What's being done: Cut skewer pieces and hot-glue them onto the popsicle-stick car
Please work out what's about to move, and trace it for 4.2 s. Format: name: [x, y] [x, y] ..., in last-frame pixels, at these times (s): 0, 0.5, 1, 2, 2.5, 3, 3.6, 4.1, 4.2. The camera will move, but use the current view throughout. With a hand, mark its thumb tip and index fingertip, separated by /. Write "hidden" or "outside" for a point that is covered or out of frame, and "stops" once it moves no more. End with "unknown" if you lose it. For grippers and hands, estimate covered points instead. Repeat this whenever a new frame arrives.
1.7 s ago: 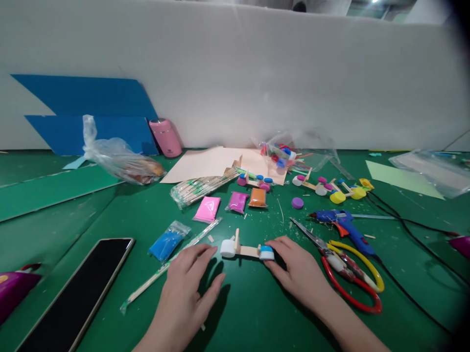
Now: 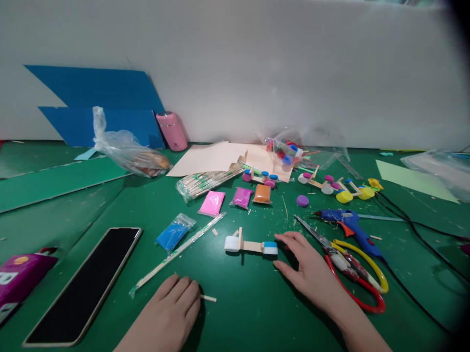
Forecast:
short wooden skewer piece: [207, 298] [261, 286] [285, 263] [301, 256] [301, 269] hidden hidden hidden hidden
long wooden skewer: [178, 251] [178, 251] [178, 251] [190, 239] [262, 294] [265, 299] [267, 299] [252, 290] [242, 287]
long wooden skewer: [177, 249] [177, 249] [177, 249] [189, 237] [261, 292] [264, 296] [265, 296] [251, 287] [241, 284]
clear plastic skewer wrapper: [177, 251] [177, 251] [177, 251] [191, 236] [266, 289] [262, 301] [266, 297] [249, 289] [233, 289]
left hand: [187, 300]/[204, 297] [261, 301]/[256, 312] [232, 275]/[234, 273] [196, 247]/[196, 244] [267, 296]/[270, 315] [271, 307]/[276, 317] [275, 304]/[284, 299] [254, 294]/[260, 304] [239, 297]/[243, 302]
right hand: [281, 260]/[273, 238] [267, 290]/[259, 277] [286, 260]/[283, 274] [297, 258]/[287, 263] [279, 263]/[270, 270] [268, 289]/[255, 290] [295, 274]/[282, 257] [310, 254]/[295, 252] [319, 248]/[304, 246]

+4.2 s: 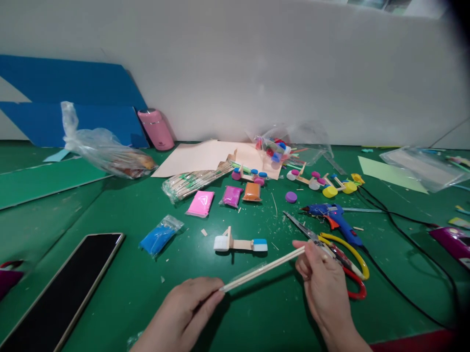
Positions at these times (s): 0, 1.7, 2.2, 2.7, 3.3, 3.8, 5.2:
short wooden skewer piece: hidden outside [304, 236] [291, 253] [276, 271] [292, 255] hidden
long wooden skewer: [231, 287] [360, 250] [262, 278] [256, 279] [256, 286] [210, 271] [181, 249]
long wooden skewer: [230, 285] [357, 236] [258, 274] [250, 276] [249, 283] [201, 271] [180, 246]
right hand: [306, 242]/[293, 242] [429, 197]/[407, 204] [288, 229]/[273, 230] [267, 247]/[265, 253] [279, 246]/[261, 255] [287, 253]/[281, 267] [271, 235]/[260, 227]

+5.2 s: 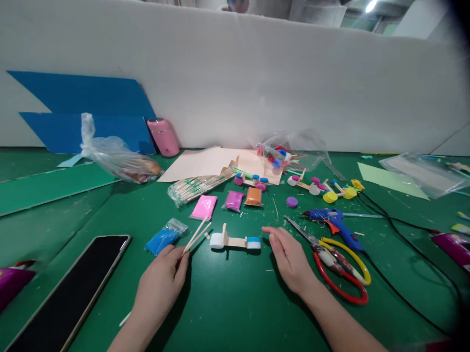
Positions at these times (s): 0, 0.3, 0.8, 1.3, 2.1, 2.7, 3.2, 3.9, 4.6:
short wooden skewer piece: hidden hidden hidden [272, 238] [262, 239] hidden hidden hidden hidden
long wooden skewer: [185, 251] [187, 252] [187, 251] [186, 256] [192, 271] [197, 282] [203, 282] [208, 274] [207, 275]
long wooden skewer: [184, 249] [186, 250] [186, 248] [180, 247] [173, 261] [168, 271] stops
left hand: [190, 253]/[190, 262] [189, 252]/[188, 252] [189, 253]/[187, 256] [185, 254]/[183, 253] unknown
right hand: [272, 237]/[261, 230] [274, 237]/[264, 231] [268, 241]/[262, 239] [273, 234]/[267, 233] [267, 242]/[262, 244] [255, 247]/[252, 236] [268, 253]/[255, 231] [270, 246]/[268, 248] [274, 251]/[271, 250]

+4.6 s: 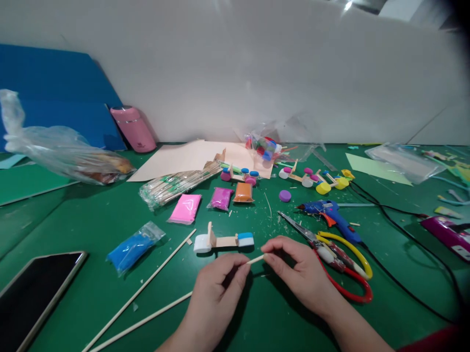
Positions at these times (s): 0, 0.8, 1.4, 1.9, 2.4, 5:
long wooden skewer: [186, 296] [180, 302] [167, 309] [166, 308] [160, 312] [165, 312]
scissors with red and yellow handles: [325, 252] [334, 259] [321, 284] [302, 317] [295, 319] [281, 326]
left hand: [251, 267]/[254, 269] [250, 268]/[252, 280] [242, 265]/[241, 280] [245, 269]/[243, 281] [239, 270]/[235, 282] [236, 274]/[240, 266]
right hand: [269, 255]/[266, 254] [344, 275]/[331, 250] unknown

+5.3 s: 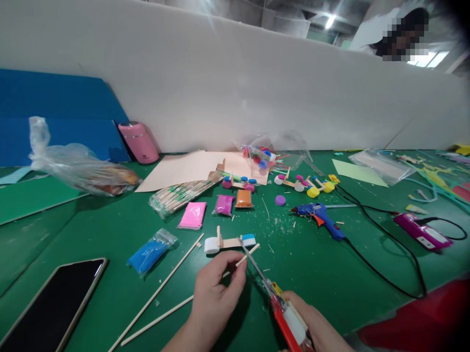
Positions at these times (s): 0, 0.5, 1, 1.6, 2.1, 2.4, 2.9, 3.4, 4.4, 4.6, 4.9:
long wooden skewer: [192, 298] [192, 297] [189, 295] [198, 285] [200, 281] [198, 283] [195, 287] stops
scissors with red and yellow handles: [281, 306] [283, 303] [285, 299] [286, 297] stops
left hand: [245, 263]/[249, 262] [244, 266]/[250, 270] [244, 263]/[245, 270] [248, 264]/[246, 276] stops

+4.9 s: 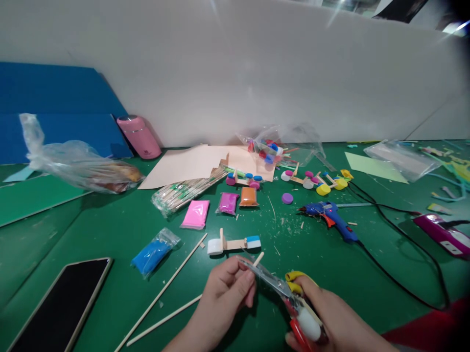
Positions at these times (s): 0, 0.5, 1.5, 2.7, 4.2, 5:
scissors with red and yellow handles: [297, 308] [298, 311] [308, 298] [309, 247] stops
left hand: [255, 270]/[255, 285] [254, 269]/[257, 285] [248, 259]/[255, 281] [259, 283]/[263, 285] [253, 280]/[257, 284] [264, 275]/[271, 289]
right hand: [293, 338]/[289, 299] [292, 339]/[289, 305] [310, 328]/[294, 280] [270, 280]/[266, 281] [265, 275]/[267, 284] [275, 264]/[276, 287]

